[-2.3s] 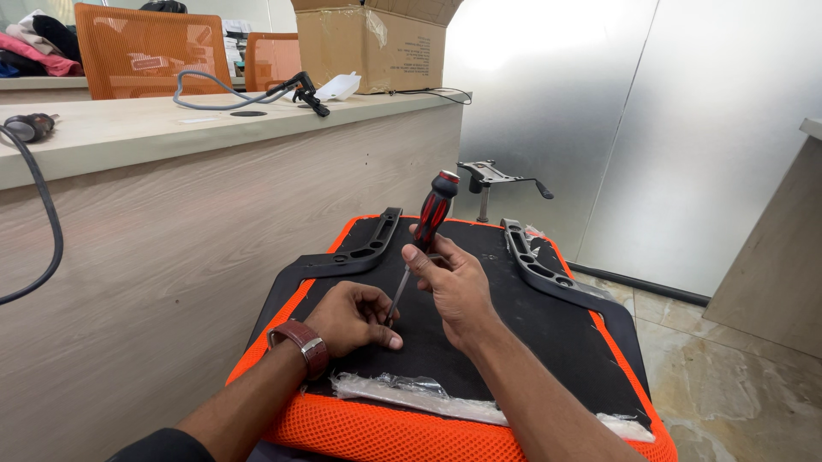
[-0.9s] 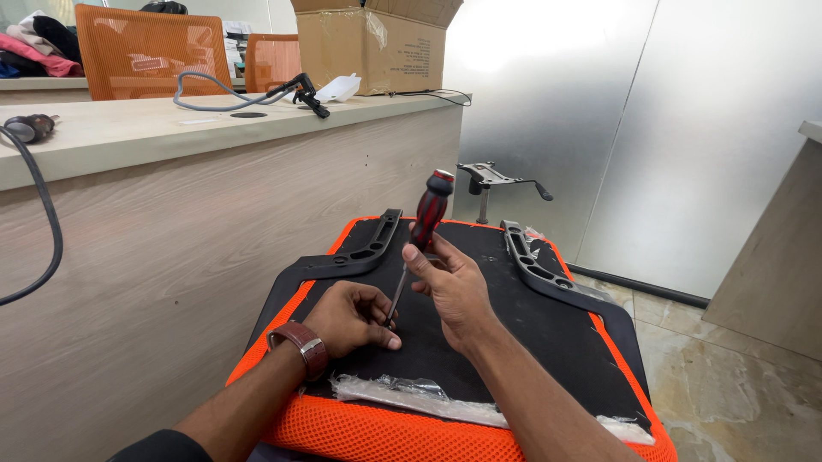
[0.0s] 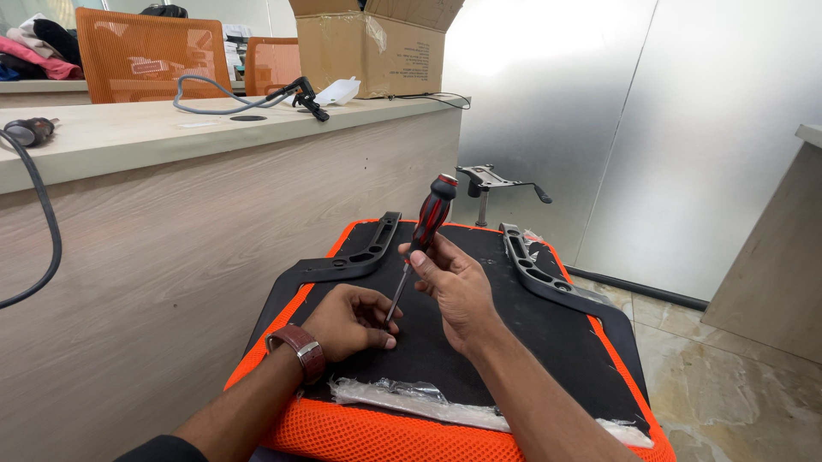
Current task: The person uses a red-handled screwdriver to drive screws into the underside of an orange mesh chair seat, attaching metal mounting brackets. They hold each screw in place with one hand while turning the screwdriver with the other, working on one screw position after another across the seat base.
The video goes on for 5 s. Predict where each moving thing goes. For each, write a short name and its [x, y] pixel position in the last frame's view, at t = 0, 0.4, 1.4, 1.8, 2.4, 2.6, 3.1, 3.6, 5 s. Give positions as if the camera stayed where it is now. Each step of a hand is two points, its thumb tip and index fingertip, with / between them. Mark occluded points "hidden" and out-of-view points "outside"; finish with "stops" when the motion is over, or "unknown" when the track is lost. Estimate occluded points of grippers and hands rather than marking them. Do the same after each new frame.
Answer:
red and black screwdriver: [424, 236] [424, 238] [426, 235] [428, 236] [420, 234] [425, 234] [420, 232] [414, 235] [445, 249]
left hand: [396, 348]/[398, 320] [396, 350]/[402, 322] [395, 345]/[397, 324] [395, 348]/[388, 329] [398, 342]/[395, 327] [398, 344]/[389, 329] [397, 344]/[392, 330] [398, 347]/[392, 332] [376, 336]/[393, 336]
right hand: [413, 252]/[409, 237] [410, 254]/[412, 233] [411, 252]/[413, 233] [405, 255]/[409, 235] [411, 253]/[408, 233] [404, 255]/[403, 242] [404, 251]/[405, 238] [407, 253]/[397, 238] [426, 255]/[439, 249]

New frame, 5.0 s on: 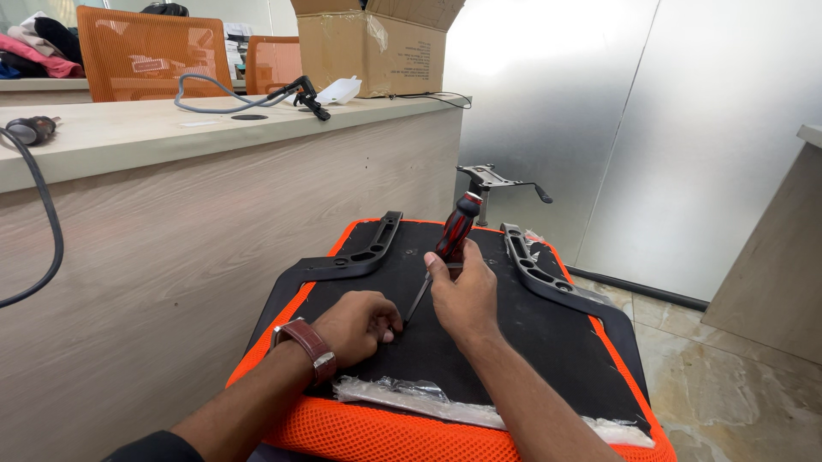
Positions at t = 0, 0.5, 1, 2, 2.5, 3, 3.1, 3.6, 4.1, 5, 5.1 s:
red and black screwdriver: [447, 248] [449, 247] [447, 247] [446, 237] [437, 235] [436, 232] [436, 232] [428, 232] [419, 230] [409, 228] [421, 232]
left hand: [378, 335]/[394, 335] [392, 343]/[395, 330] [400, 341]/[397, 330] [397, 334]/[395, 325] [397, 335]/[396, 325] [397, 335]/[396, 324] [397, 335]/[396, 325] [398, 334]/[396, 325] [396, 333]/[395, 325] [394, 332]/[400, 314] [395, 334]/[395, 317]
right hand: [428, 254]/[441, 248] [431, 256]/[445, 248] [428, 260]/[443, 238] [426, 246]/[435, 227] [418, 254]/[423, 233] [416, 254]/[422, 230] [416, 254]/[420, 230] [405, 259]/[418, 231] [398, 255]/[410, 226] [390, 257]/[398, 227] [393, 256]/[404, 238]

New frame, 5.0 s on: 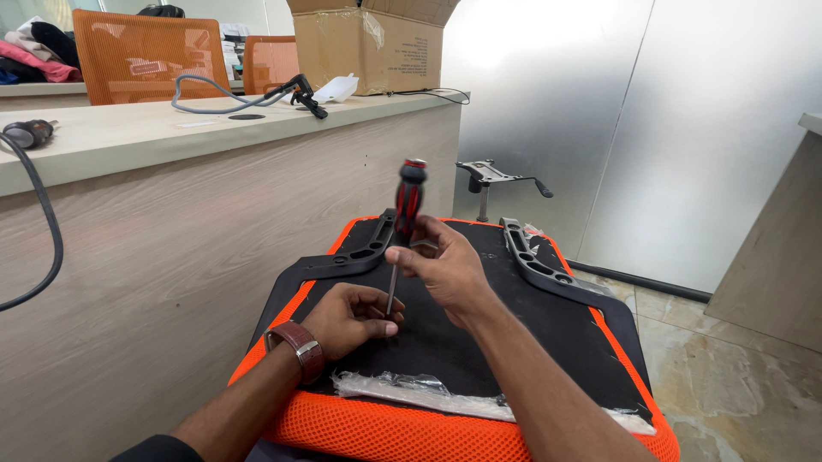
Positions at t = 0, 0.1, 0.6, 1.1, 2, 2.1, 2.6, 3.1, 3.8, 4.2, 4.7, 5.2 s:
red and black screwdriver: [405, 225] [417, 228] [404, 226] [419, 230] [422, 229] [424, 231] [404, 226] [421, 231] [426, 231] [419, 229] [421, 228] [405, 226]
right hand: [386, 254]/[395, 224] [390, 252]/[401, 234] [387, 256]/[394, 235] [399, 249]/[405, 231] [408, 247]/[405, 229] [409, 248]/[411, 223] [392, 240]/[398, 216] [409, 246]/[406, 224] [393, 258]/[407, 242] [406, 253]/[408, 231] [407, 250]/[404, 229] [404, 252]/[401, 226]

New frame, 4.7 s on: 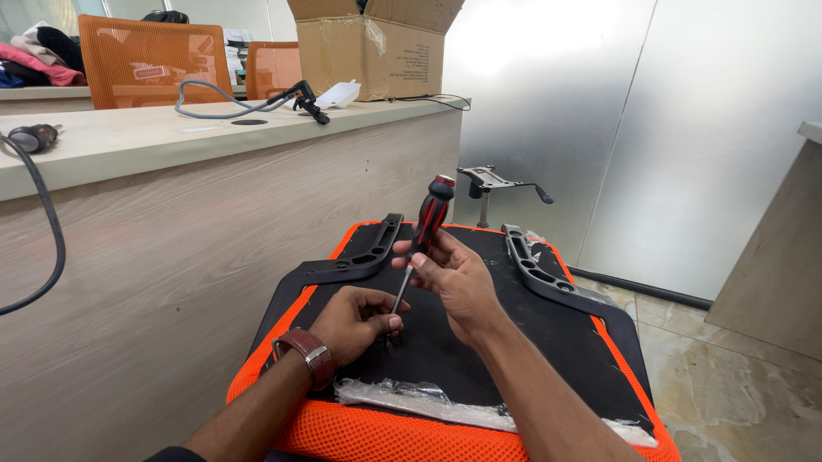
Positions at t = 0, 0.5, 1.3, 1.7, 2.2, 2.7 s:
right hand: [411, 256]/[408, 235] [408, 258]/[405, 232] [394, 263]/[405, 237] [392, 265]/[413, 239] [394, 271]/[408, 251] [399, 268]/[414, 253]

